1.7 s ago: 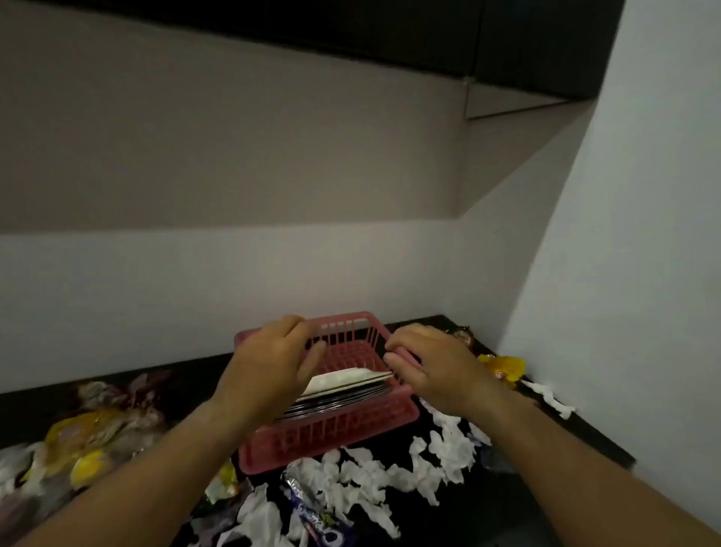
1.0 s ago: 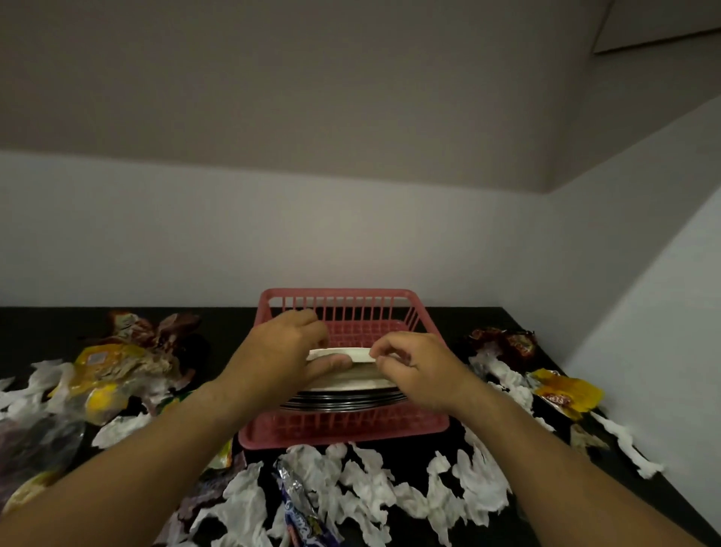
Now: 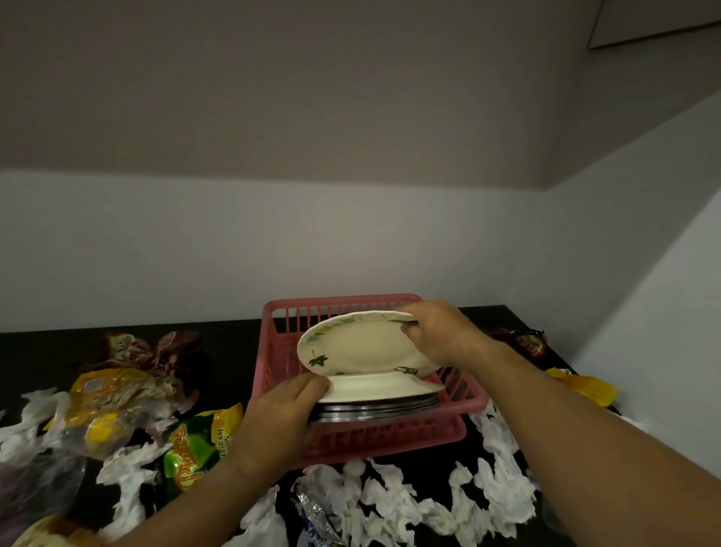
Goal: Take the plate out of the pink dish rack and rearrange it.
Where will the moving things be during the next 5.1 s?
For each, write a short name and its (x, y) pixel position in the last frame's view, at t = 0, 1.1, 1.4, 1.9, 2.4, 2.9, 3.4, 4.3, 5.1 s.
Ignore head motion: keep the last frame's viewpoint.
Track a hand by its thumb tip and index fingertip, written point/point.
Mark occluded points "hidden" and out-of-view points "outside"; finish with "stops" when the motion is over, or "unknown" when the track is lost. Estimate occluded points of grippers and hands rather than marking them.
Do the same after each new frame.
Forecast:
cream plate with leaf-patterned rim: (367, 344) (415, 323) (417, 330) (409, 333) (410, 333) (436, 317) (427, 324) (393, 305) (393, 305)
cream plate with leaf-patterned rim: (375, 388) (312, 361) (321, 359) (315, 355) (316, 362) (316, 365) (318, 366) (314, 352) (309, 317)
steel plate: (375, 405) (299, 376) (308, 374) (302, 387) (299, 387) (297, 390) (299, 389) (298, 385) (291, 374)
left hand: (324, 436)/(328, 388) (288, 308)/(301, 312) (296, 324)/(333, 313) (297, 290)/(300, 270) (297, 303)/(290, 276) (295, 308)/(290, 277) (303, 305)/(292, 269) (297, 287)/(300, 266) (284, 281)/(292, 279)
right hand: (404, 324)/(388, 324) (448, 312)/(431, 296) (449, 326)/(434, 305) (436, 341)/(431, 305) (433, 348)/(431, 304) (463, 323)/(455, 288) (455, 336)/(449, 298) (331, 341)/(335, 323) (312, 348)/(319, 313)

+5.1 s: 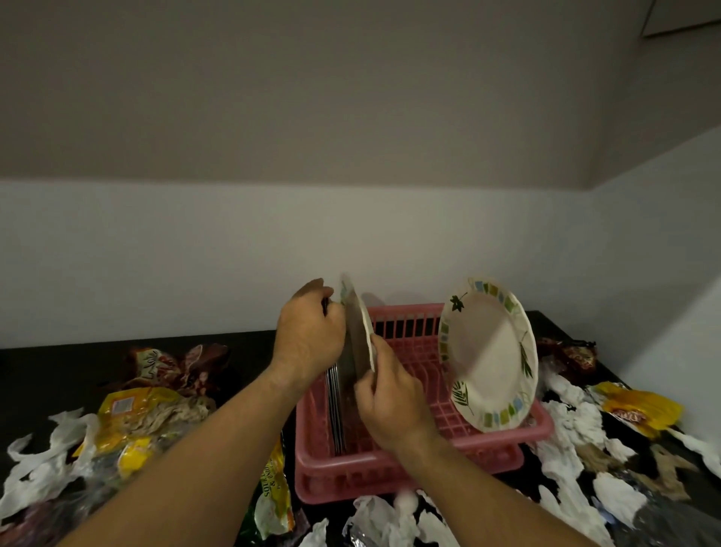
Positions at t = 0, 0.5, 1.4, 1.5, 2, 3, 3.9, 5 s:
cream plate with leaf-patterned rim: (357, 336) (366, 299) (465, 337) (459, 351) (458, 354) (488, 358) stops
steel plate: (344, 400) (348, 401) (359, 392) (357, 392) (353, 382) (350, 370) (428, 346) (438, 392)
steel plate: hidden hidden hidden hidden hidden (338, 403) (347, 385) (348, 377)
left hand: (331, 298)/(337, 294) (329, 308)/(335, 300) (335, 305)/(332, 290) (330, 310)/(330, 298) (327, 303)/(330, 281) (336, 302)/(344, 296) (337, 302)/(338, 283) (332, 300)/(337, 286)
right hand: (363, 370)/(367, 330) (390, 301)/(387, 258) (482, 340)/(491, 292) (476, 354)/(484, 310) (480, 355)/(500, 315) (350, 350)/(352, 317) (455, 330)/(460, 307) (411, 318)/(412, 319)

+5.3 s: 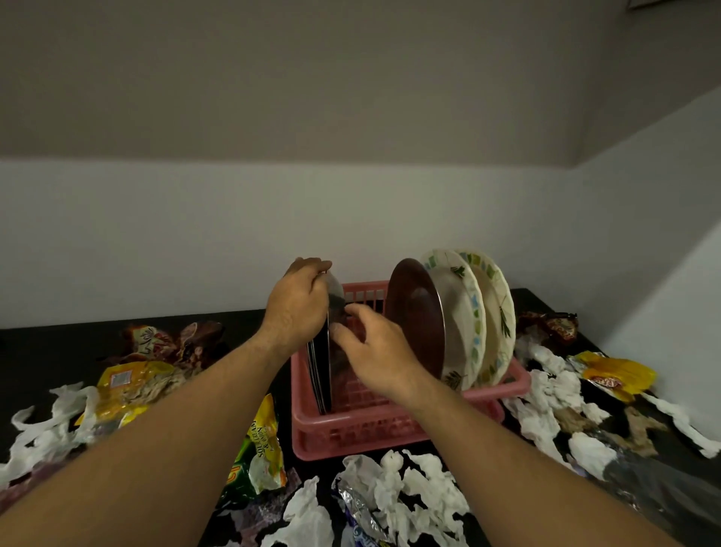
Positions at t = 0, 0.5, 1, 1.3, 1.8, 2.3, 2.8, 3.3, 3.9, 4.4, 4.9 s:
steel plate: (332, 333) (348, 318) (379, 246) (380, 282) (379, 319) (382, 329) (368, 285) stops
steel plate: hidden (323, 359) (327, 358) (326, 363) (327, 358) (327, 346) (329, 343) (334, 336) (346, 318) (344, 262) (343, 296)
left hand: (320, 270)/(328, 258) (313, 267)/(317, 250) (319, 276)/(310, 254) (321, 276)/(311, 256) (322, 275)/(312, 256) (308, 266)/(313, 253) (318, 259)/(327, 266) (319, 264)/(324, 251) (324, 265)/(336, 268) (314, 266)/(322, 267) (319, 267)/(325, 259)
right hand: (328, 321)/(338, 302) (370, 313)/(372, 281) (409, 237)/(409, 203) (406, 278)/(406, 244) (400, 327)/(404, 285) (396, 338)/(413, 284) (321, 318)/(325, 299) (330, 315)/(328, 297) (360, 299)/(360, 278) (365, 249)/(368, 226) (364, 286)/(366, 266)

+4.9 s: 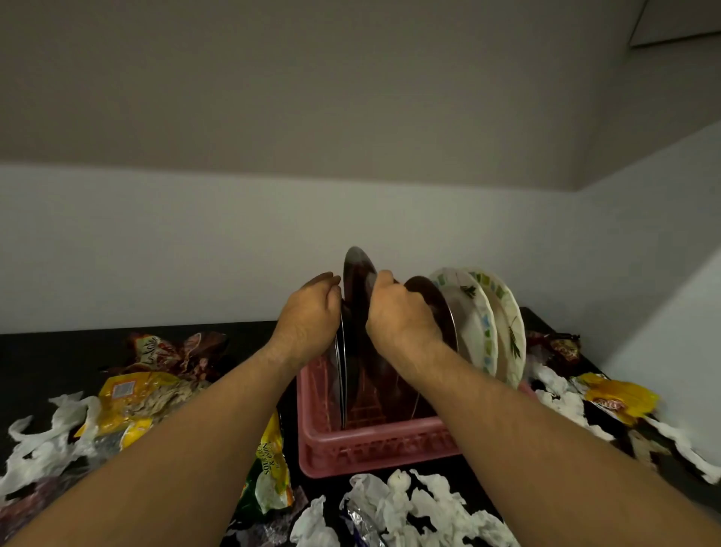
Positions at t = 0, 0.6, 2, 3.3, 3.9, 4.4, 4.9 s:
steel plate: (360, 314) (365, 318) (393, 388) stops
steel plate: (348, 367) (347, 364) (346, 359) (351, 324) (363, 351) (378, 385) (378, 385)
right hand: (378, 303)/(380, 283) (383, 315)/(386, 291) (347, 329)/(349, 318) (365, 325)/(369, 293) (374, 316)/(376, 308) (336, 302)/(348, 323) (333, 321)/(339, 325)

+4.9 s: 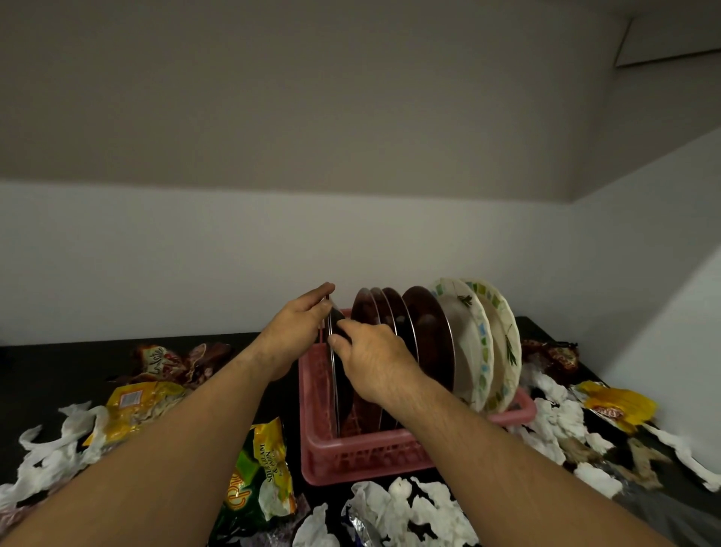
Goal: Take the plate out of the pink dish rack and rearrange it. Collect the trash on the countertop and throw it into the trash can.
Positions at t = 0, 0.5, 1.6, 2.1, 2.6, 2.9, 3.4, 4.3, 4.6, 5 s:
steel plate: (338, 372) (339, 362) (353, 355) (352, 361) (355, 362) (354, 361) (361, 358) stops
steel plate: (332, 376) (327, 370) (307, 317) (317, 320) (336, 369) (341, 370) (344, 369) (356, 361) stops
left hand: (328, 297)/(335, 278) (321, 303)/(324, 304) (290, 250)/(294, 258) (303, 254)/(303, 250) (331, 303)/(323, 281) (340, 305)/(335, 284) (344, 312)/(341, 291) (556, 345)/(536, 348) (626, 407)/(599, 404) (660, 363)/(638, 366)
right hand: (334, 330)/(340, 335) (353, 353)/(354, 333) (366, 341)/(365, 314) (359, 344)/(361, 304) (364, 342)/(361, 305) (364, 331)/(360, 304) (358, 325)/(356, 315) (582, 376)/(584, 390) (645, 408)/(641, 412) (675, 392)/(658, 378)

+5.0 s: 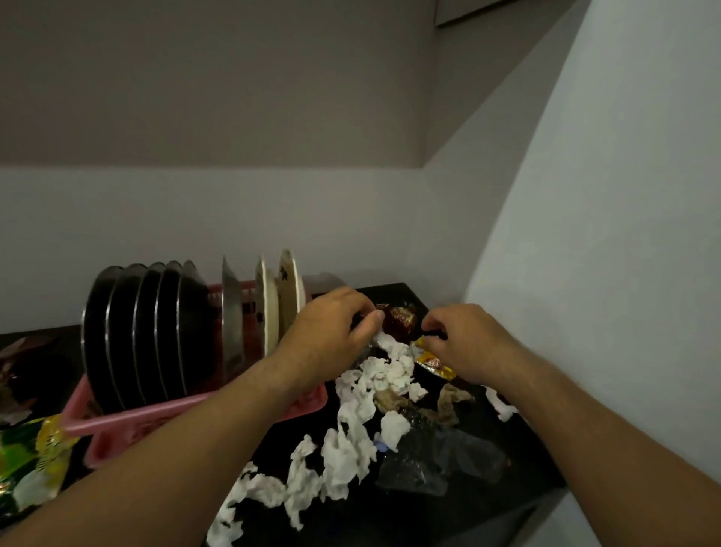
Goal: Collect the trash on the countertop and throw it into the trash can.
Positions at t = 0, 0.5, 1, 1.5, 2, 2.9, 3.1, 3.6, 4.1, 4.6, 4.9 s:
dark red snack wrapper: (398, 319) (398, 319) (400, 300) (392, 312) (402, 258) (369, 291) (371, 285) (385, 288) (372, 314) (268, 447) outside
yellow foil-lined snack wrapper: (434, 361) (432, 352) (419, 351) (432, 348) (441, 318) (393, 345) (409, 340) (432, 322) (418, 354) (337, 482) outside
small crumpled white tissue: (385, 342) (385, 342) (385, 342) (385, 342) (385, 342) (382, 335) (393, 319) (417, 300) (417, 316) (320, 436) outside
left hand: (382, 307)/(377, 313) (418, 285)/(403, 285) (426, 317)/(400, 297) (397, 324)/(385, 307) (401, 267)/(393, 257) (370, 302)/(374, 281) (371, 296)/(376, 279) (382, 301)/(394, 283) (384, 326)/(386, 310) (262, 469)/(287, 456) outside
right hand: (423, 334)/(420, 324) (433, 362)/(437, 339) (418, 352)/(421, 337) (436, 338)/(436, 331) (429, 310)/(446, 316) (395, 342)/(392, 338) (400, 326)/(403, 324) (428, 298)/(409, 291) (404, 330)/(407, 326) (290, 451)/(317, 433) outside

